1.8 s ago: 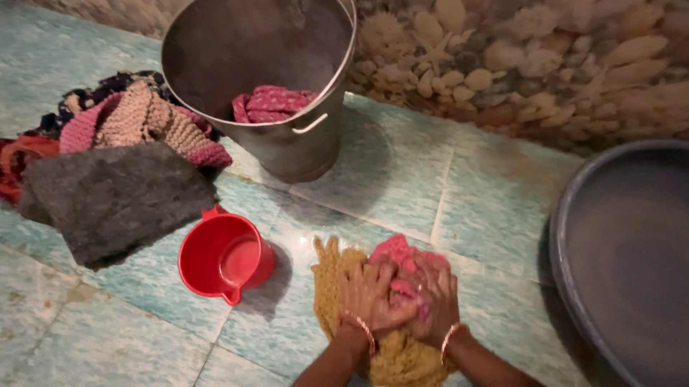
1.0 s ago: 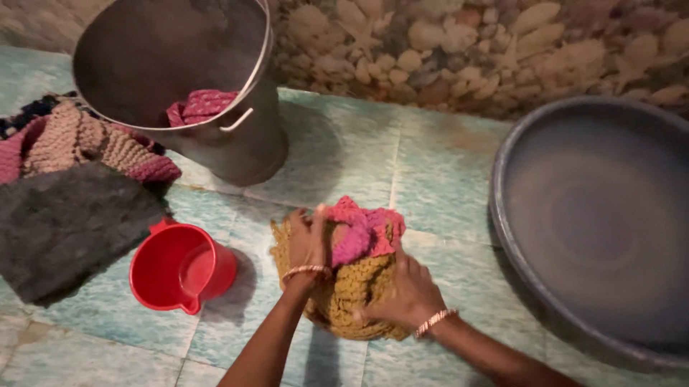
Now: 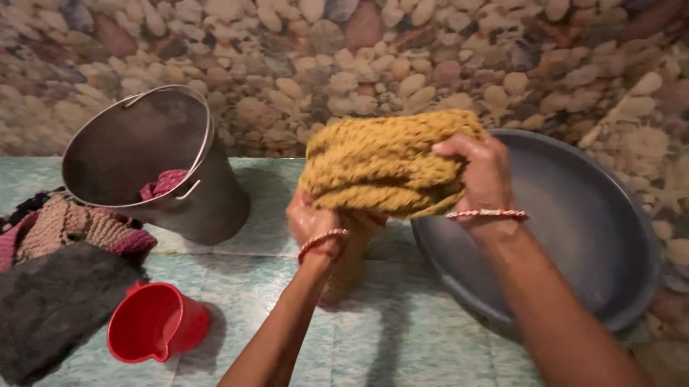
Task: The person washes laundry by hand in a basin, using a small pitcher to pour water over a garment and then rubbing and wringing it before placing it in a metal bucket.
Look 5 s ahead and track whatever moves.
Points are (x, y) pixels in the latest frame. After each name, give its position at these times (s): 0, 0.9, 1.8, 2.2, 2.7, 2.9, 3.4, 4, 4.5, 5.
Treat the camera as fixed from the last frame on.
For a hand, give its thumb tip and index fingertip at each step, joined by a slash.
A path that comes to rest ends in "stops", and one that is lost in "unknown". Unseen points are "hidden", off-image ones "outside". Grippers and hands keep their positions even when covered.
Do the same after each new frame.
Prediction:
mustard and pink knitted garment: (377, 177) (500, 226) (514, 223) (486, 224) (506, 219) (500, 215) (516, 203) (585, 142) (526, 222) (504, 227)
left hand: (326, 201)/(324, 176) (486, 272)/(493, 224) (464, 248)/(469, 210) (478, 287)/(476, 260) (465, 274)/(461, 260) (468, 279)/(470, 270) (500, 232)/(494, 175) (559, 129)/(575, 95) (500, 236)/(505, 196) (445, 284)/(443, 282)
right hand: (445, 163)/(444, 141) (512, 221)/(550, 217) (484, 225)/(503, 193) (485, 215)/(507, 200) (490, 254)/(498, 236) (513, 223)/(527, 212) (529, 173)/(528, 175) (683, 82)/outside (539, 205)/(574, 209) (482, 254)/(496, 227)

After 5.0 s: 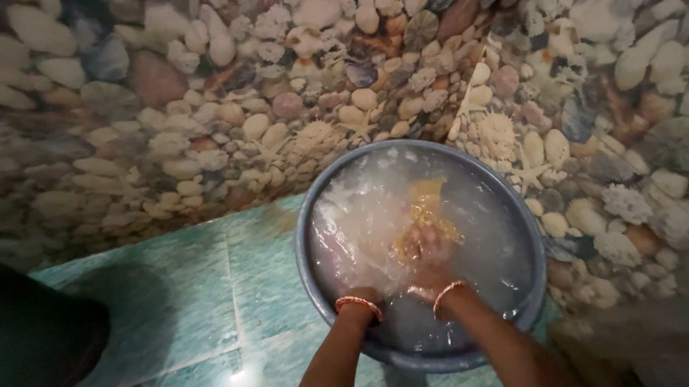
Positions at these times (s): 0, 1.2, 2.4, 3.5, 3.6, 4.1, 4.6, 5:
mustard and pink knitted garment: (415, 231) (392, 243) (402, 250) (403, 267) (399, 267) (399, 270) (385, 258) (402, 246)
left hand: (376, 308)/(375, 304) (346, 235)/(340, 230) (368, 256)/(365, 230) (373, 276)/(359, 254) (376, 276)/(357, 251) (367, 259)/(362, 223) (342, 198)/(356, 173) (327, 195)/(334, 171)
right hand: (399, 273)/(405, 236) (389, 253)/(420, 224) (402, 249)/(430, 227) (390, 259)/(400, 237) (393, 250)/(405, 229) (413, 251)/(409, 220) (388, 264)/(386, 212) (431, 212)/(430, 190)

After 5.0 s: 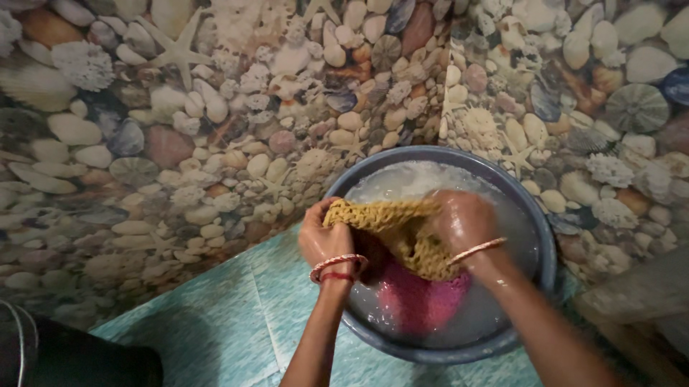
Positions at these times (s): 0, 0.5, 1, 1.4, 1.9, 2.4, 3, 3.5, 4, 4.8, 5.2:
mustard and pink knitted garment: (411, 256) (424, 257) (404, 284) (403, 278) (402, 269) (426, 203) (425, 239) (396, 260) stops
left hand: (334, 225)/(335, 202) (391, 252)/(379, 205) (395, 326)/(397, 306) (384, 324)/(385, 317) (387, 293)/(388, 290) (369, 149)/(371, 116) (382, 231)/(379, 196) (400, 323)/(399, 292) (377, 305)/(375, 293) (393, 306)/(387, 295) (390, 307)/(380, 301)
right hand: (430, 219)/(424, 199) (450, 225)/(446, 182) (413, 295)/(414, 283) (402, 277)/(403, 263) (407, 247)/(414, 249) (473, 126)/(450, 128) (451, 192)/(452, 200) (409, 297)/(407, 265) (398, 278)/(399, 260) (393, 279)/(390, 250) (399, 280)/(398, 246)

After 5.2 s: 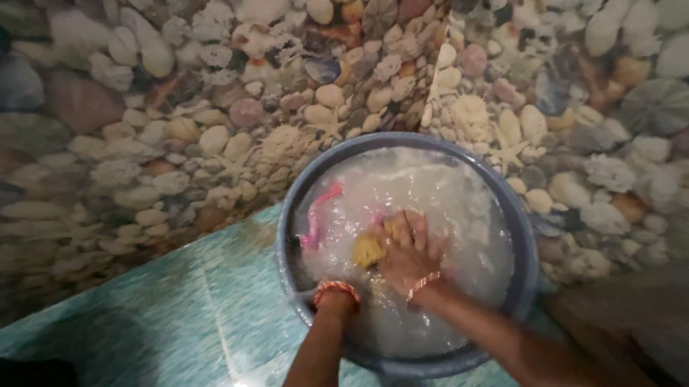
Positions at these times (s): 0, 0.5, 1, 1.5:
mustard and pink knitted garment: (371, 242) (377, 255) (383, 208) (281, 266)
left hand: (363, 294)/(352, 286) (376, 282)/(363, 276) (408, 259)/(343, 194) (233, 256)/(232, 244)
right hand: (374, 271)/(375, 232) (383, 235)/(392, 229) (419, 155)/(391, 157) (319, 333)/(350, 222)

